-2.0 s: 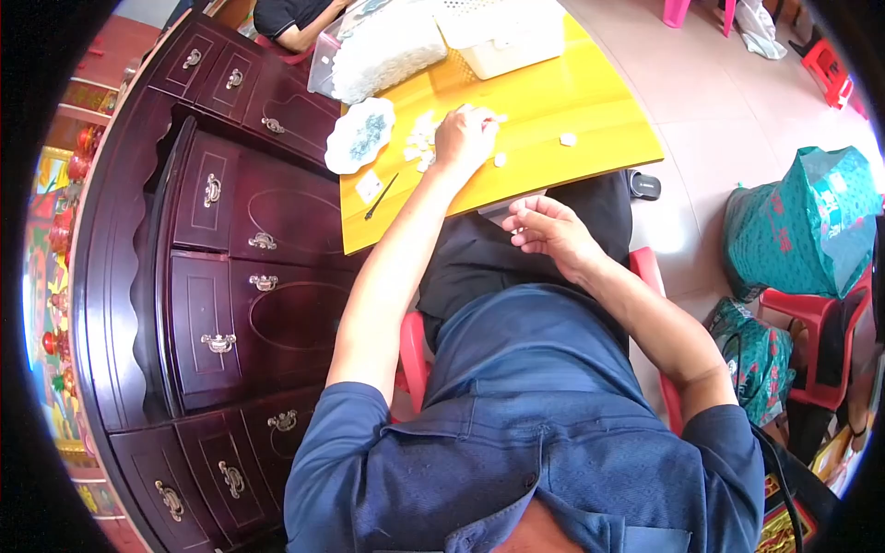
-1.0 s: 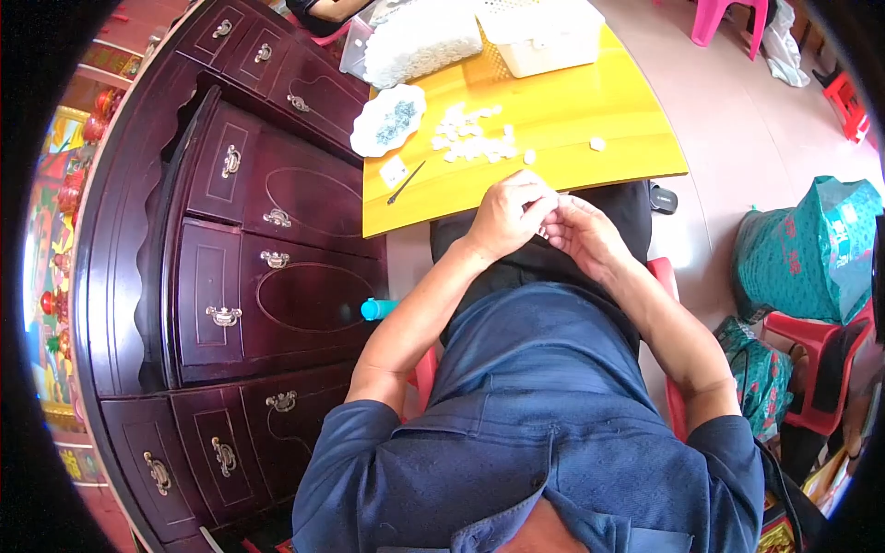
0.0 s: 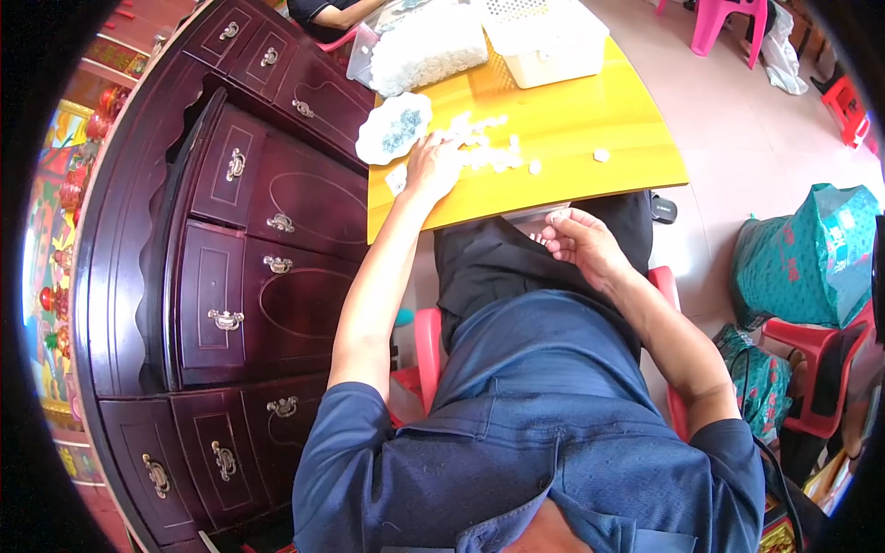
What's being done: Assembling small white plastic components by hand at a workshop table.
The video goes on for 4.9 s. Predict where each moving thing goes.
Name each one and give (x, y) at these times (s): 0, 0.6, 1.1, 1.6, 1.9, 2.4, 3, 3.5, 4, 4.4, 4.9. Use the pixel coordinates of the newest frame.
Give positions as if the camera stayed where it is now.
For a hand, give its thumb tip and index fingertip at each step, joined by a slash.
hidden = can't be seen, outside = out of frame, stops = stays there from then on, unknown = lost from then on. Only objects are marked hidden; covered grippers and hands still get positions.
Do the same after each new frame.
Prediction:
left hand: (459, 157)/(465, 139) (457, 147)/(455, 148) (459, 144)/(454, 143) (457, 140)/(454, 140) (461, 136)/(459, 134) (494, 169)/(492, 162) (537, 221)/(533, 213) (538, 216)/(534, 213) (523, 212)/(521, 215) (502, 210)/(502, 217) (506, 208)/(502, 212)

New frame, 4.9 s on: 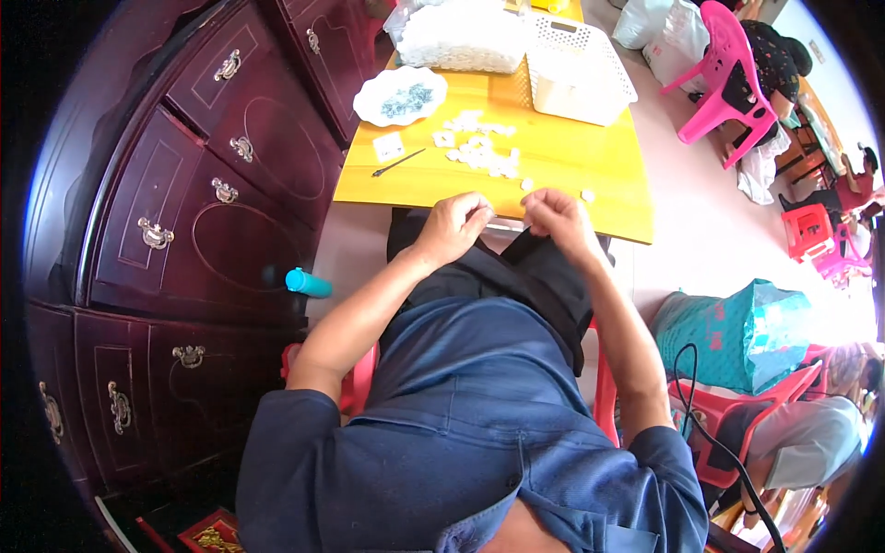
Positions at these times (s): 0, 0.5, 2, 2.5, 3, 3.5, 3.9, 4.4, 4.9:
white plastic housing with metal insert: hidden hidden hidden (516, 153) (533, 161) (539, 211) (524, 226) stops
left hand: (490, 212)/(483, 215) (503, 229)/(497, 228) (487, 213)/(486, 218) (487, 212)/(484, 218) (487, 213)/(483, 217) (492, 207)/(491, 210) (511, 218)/(508, 220) stops
right hand: (530, 200)/(525, 207) (513, 228)/(508, 239) (529, 175)/(533, 182) (521, 145)/(525, 151) (531, 146)/(531, 154) (545, 208)/(536, 209) (529, 221)/(526, 222) (524, 225)/(522, 224) (522, 223)/(523, 223)

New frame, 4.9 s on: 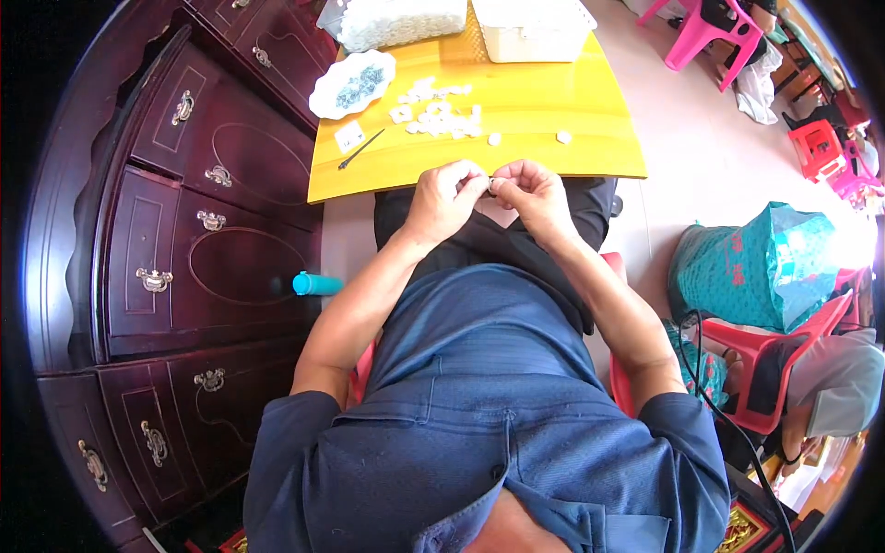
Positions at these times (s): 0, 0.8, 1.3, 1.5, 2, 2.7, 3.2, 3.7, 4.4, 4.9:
small white plastic cap: (494, 138) (494, 138) hidden hidden hidden (478, 147) (492, 154) (497, 162) (504, 170) (504, 172)
white plastic housing with metal insert: (491, 182) (524, 161) (521, 163) (521, 162) (524, 160) (516, 164) (513, 169) stops
left hand: (485, 180)/(481, 184) (497, 135)/(488, 135) (497, 139)/(487, 139) (500, 136)/(489, 135) (501, 136)/(496, 132) (489, 160)/(490, 152) (493, 165)/(493, 158) (497, 169)/(498, 157) (506, 179)/(506, 163) (509, 180)/(507, 161)
right hand: (495, 181)/(496, 180) (526, 160)/(527, 154) (523, 161)/(524, 155) (523, 160)/(523, 154) (525, 159)/(526, 154) (518, 164)/(518, 160) (514, 167)/(513, 163) (512, 169)/(510, 165) (511, 170)/(504, 175) (515, 167)/(508, 167)

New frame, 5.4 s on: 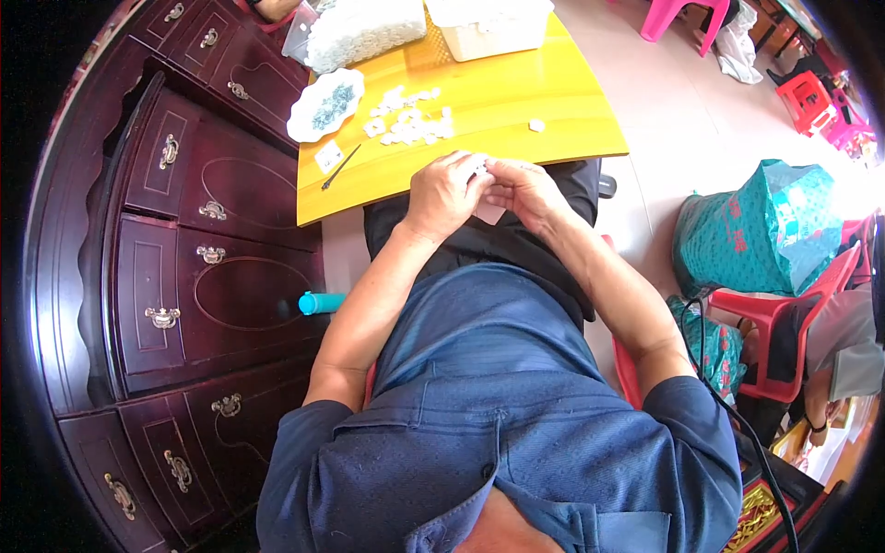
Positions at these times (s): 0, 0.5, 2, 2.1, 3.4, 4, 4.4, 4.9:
white plastic housing with metal insert: (484, 169) (488, 168) (533, 136) stops
white plastic housing with metal insert: hidden hidden hidden hidden (413, 139) (438, 160) (448, 170) (462, 182)
left hand: (489, 176)/(485, 162) (489, 172)/(488, 160) (433, 124)/(433, 128) (432, 125)/(432, 128) (413, 141)/(417, 130) (430, 175)/(439, 163) (427, 176)/(429, 169) (425, 178)/(428, 172)
right hand: (491, 163)/(485, 165) (494, 163)/(488, 166) (503, 150)/(503, 162) (503, 150)/(503, 161) (493, 154)/(496, 167) (467, 175)/(467, 161) (446, 171)/(445, 167) (456, 180)/(455, 176)

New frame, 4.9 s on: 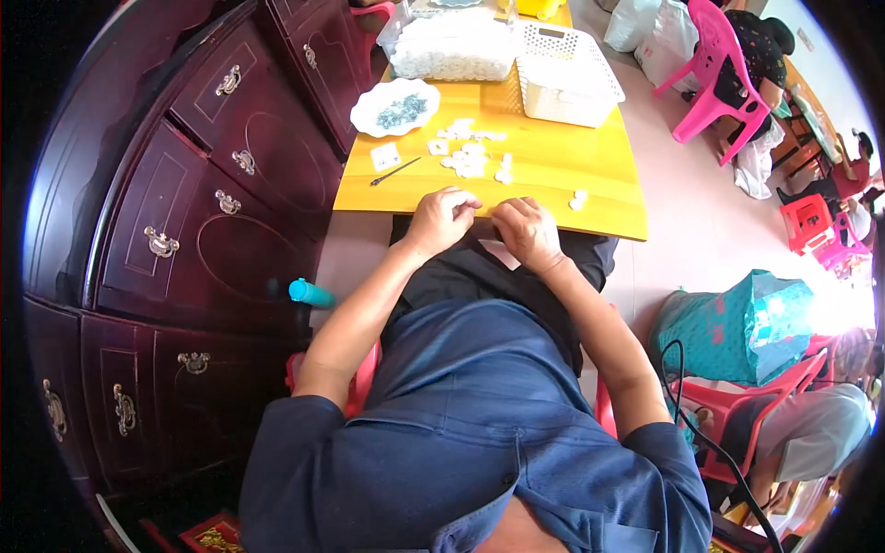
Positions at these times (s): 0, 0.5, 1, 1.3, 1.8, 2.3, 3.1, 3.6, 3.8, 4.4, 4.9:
white plastic housing with metal insert: (501, 224) (510, 239) (508, 241) (506, 242) (505, 239) (512, 233) (502, 239) (500, 240) (500, 239) (529, 220) (523, 221)
left hand: (470, 210)/(474, 205) (489, 225)/(490, 222) (493, 234)/(495, 232) (492, 237)/(495, 235) (492, 232)/(495, 228) (495, 231)/(495, 226) (494, 233)/(495, 225) (493, 236)/(494, 228) (493, 235)/(495, 226) (497, 203)/(503, 181) (488, 185)/(496, 170)
right hand: (498, 221)/(499, 217) (509, 236)/(502, 234) (506, 233)/(502, 240) (510, 232)/(508, 236) (512, 234)/(511, 232) (511, 232)/(511, 233) (504, 237)/(503, 237) (500, 240)/(500, 237) (501, 238)/(500, 236) (527, 221)/(528, 221) (523, 221)/(523, 222)

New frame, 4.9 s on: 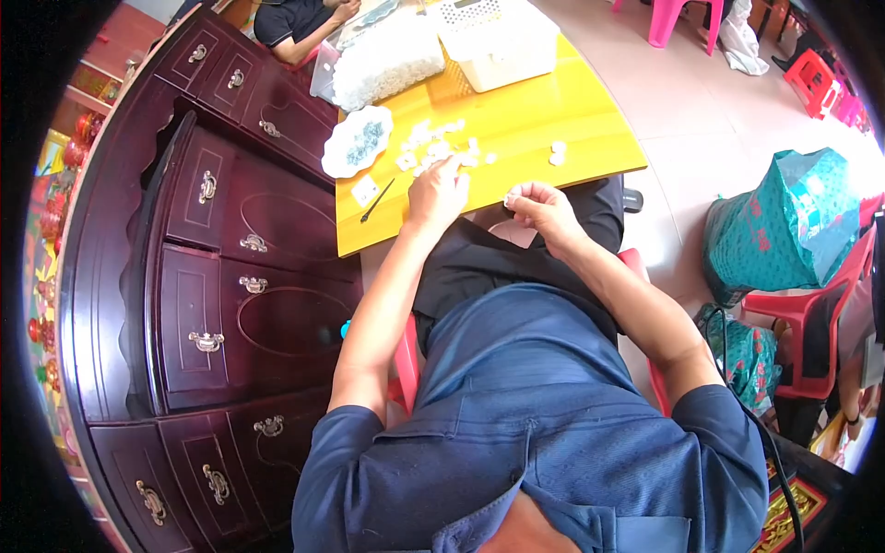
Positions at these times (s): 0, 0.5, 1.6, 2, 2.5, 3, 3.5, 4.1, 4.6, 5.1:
white plastic housing with metal insert: (510, 198) (509, 198) (509, 199) (510, 197) (511, 203) (508, 200) (503, 204) (500, 203) (500, 212) (501, 211)
small white plastic cap: hidden hidden (470, 201) (481, 202) (472, 199) (476, 200) (482, 202) (485, 201) (489, 212) (490, 212)
left hand: (465, 177)/(467, 159) (464, 163)/(462, 161) (469, 195)/(475, 193) (476, 206)/(481, 196) (472, 199)/(475, 201) (480, 201)/(479, 195) (484, 205)/(483, 195) (486, 205)/(485, 194) (490, 214)/(494, 201) (492, 214)/(498, 201)

